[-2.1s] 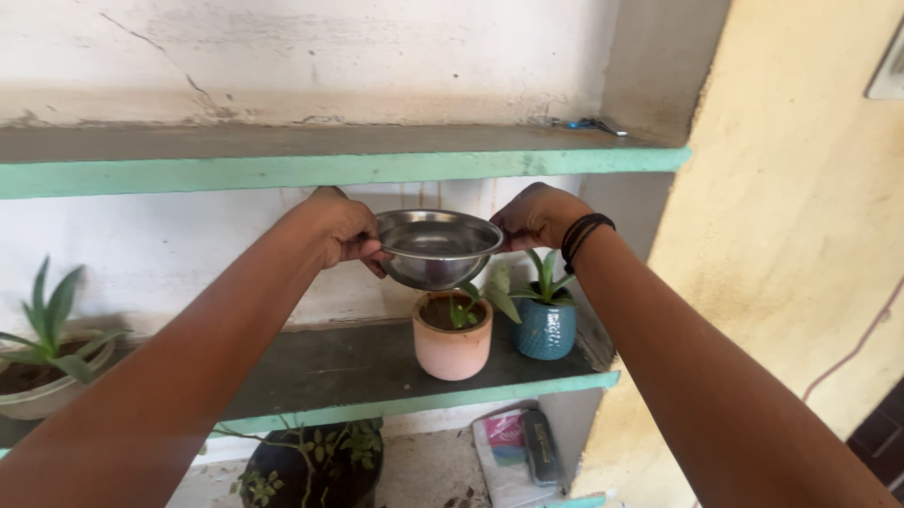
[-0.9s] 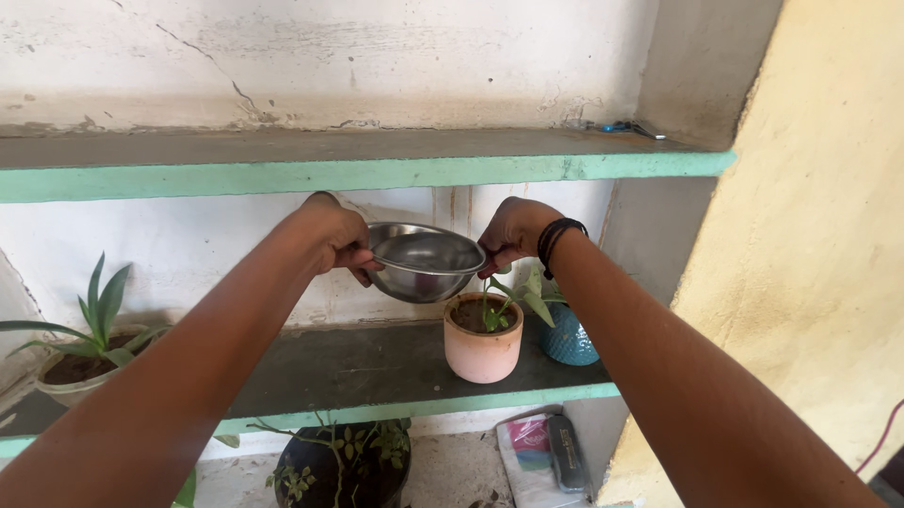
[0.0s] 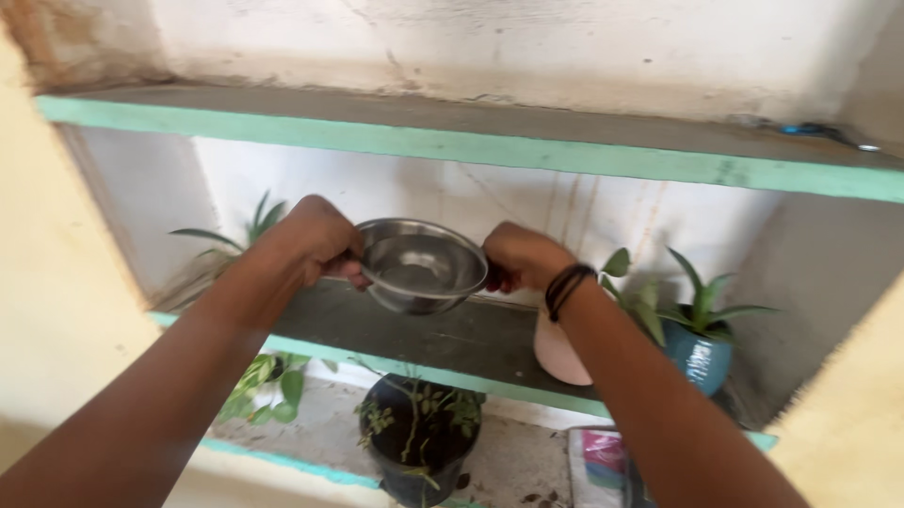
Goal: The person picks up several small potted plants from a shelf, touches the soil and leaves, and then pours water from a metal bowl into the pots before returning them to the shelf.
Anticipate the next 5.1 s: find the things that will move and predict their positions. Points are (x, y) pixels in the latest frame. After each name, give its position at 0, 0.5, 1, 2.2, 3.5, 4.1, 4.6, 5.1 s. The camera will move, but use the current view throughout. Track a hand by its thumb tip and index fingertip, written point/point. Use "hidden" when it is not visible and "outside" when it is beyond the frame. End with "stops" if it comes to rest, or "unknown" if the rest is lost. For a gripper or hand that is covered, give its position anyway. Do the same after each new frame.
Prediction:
stainless steel bowl: (420, 265) (322, 317) (235, 297) (176, 275) (183, 252) (177, 269) (149, 331) (190, 376)
left hand: (360, 247)/(359, 251) (256, 311)/(262, 308) (158, 302)/(165, 305) (106, 270)/(111, 272) (115, 252)/(122, 255) (104, 267)/(111, 270) (66, 333)/(73, 337) (118, 395)/(127, 396)
right hand: (481, 261)/(483, 275) (388, 287)/(392, 301) (303, 256)/(308, 263) (231, 256)/(230, 263) (239, 239)/(241, 246) (243, 242)/(244, 252) (231, 307)/(212, 309) (258, 340)/(245, 338)

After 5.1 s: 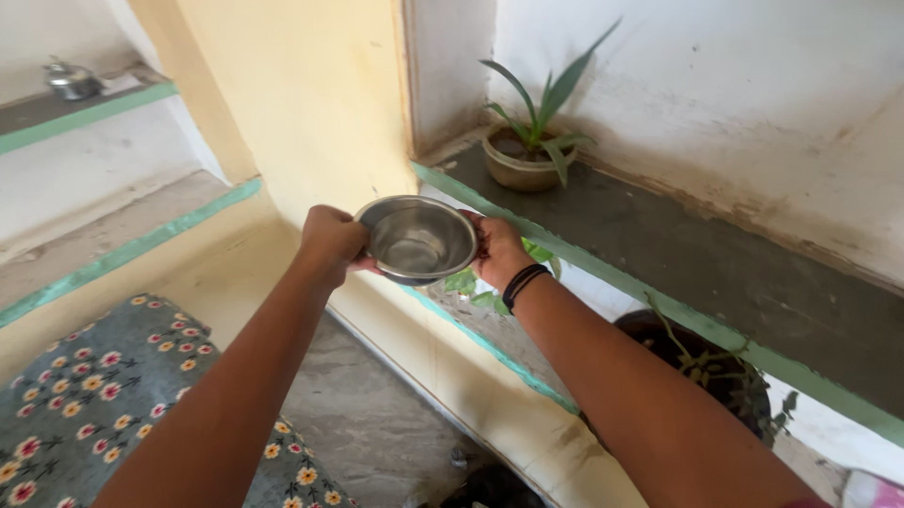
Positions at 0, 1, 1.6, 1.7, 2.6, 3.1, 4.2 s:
stainless steel bowl: (415, 240) (453, 252) (454, 238) (451, 236) (432, 228) (465, 237) (461, 275)
left hand: (360, 239)/(367, 243) (407, 243)/(421, 243) (408, 226)/(415, 224) (403, 227)/(412, 223) (388, 231)/(399, 227) (419, 217)/(422, 216) (415, 276)/(427, 265)
right hand: (476, 223)/(465, 216) (521, 237)/(503, 233) (543, 219)/(523, 208) (549, 216)/(527, 207) (526, 225)/(506, 224) (533, 222)/(517, 219) (525, 267)/(514, 274)

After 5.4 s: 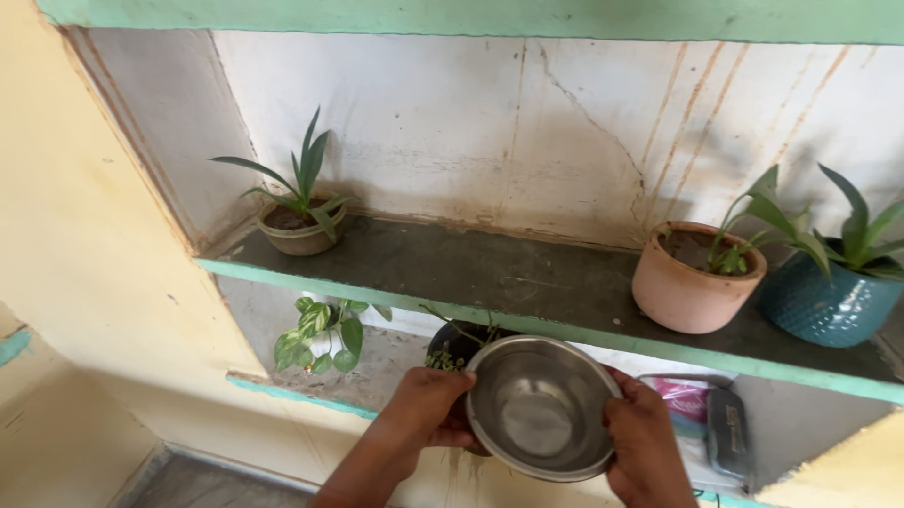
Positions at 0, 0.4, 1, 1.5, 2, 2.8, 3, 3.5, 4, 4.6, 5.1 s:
stainless steel bowl: (542, 408) (602, 426) (569, 408) (564, 396) (567, 393) (592, 409) (591, 409) (576, 406) (581, 397) stops
left hand: (466, 378)/(478, 398) (476, 390)/(481, 394) (498, 381)/(499, 375) (500, 360)/(508, 359) (498, 359)/(496, 367) (507, 383)/(492, 382) (507, 386)/(499, 381) (506, 379)/(508, 376) (510, 374)/(520, 361) (501, 366)/(499, 367) (501, 369)/(490, 364)
right hand: (603, 411)/(593, 374) (666, 429)/(654, 391) (622, 411)/(617, 374) (617, 394)/(613, 360) (620, 388)/(618, 358) (647, 411)/(651, 380) (648, 415)/(656, 384) (634, 406)/(644, 375) (633, 400)/(646, 365) (630, 399)/(642, 369) (630, 398)/(638, 368)

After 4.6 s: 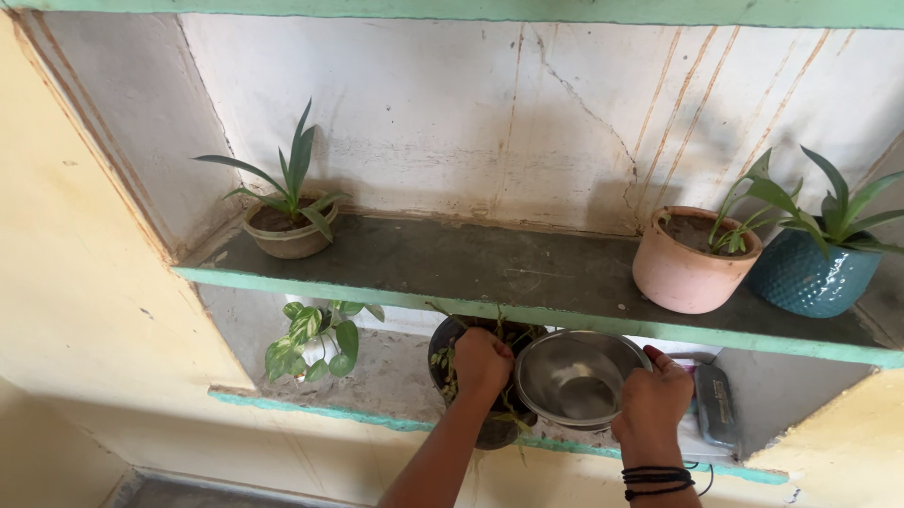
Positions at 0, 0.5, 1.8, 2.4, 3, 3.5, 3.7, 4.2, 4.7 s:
stainless steel bowl: (582, 378) (582, 374) (579, 395) (582, 402) (738, 454) outside outside outside outside
left hand: (505, 354)/(504, 356) (506, 358)/(495, 353) (493, 357)/(499, 354) (515, 365)/(512, 359) (670, 427)/(654, 417) outside outside outside outside
right hand: (634, 375)/(641, 346) (634, 374)/(638, 346) (636, 405)/(643, 376) (640, 417)/(651, 383) (824, 505)/(840, 464) outside outside outside outside

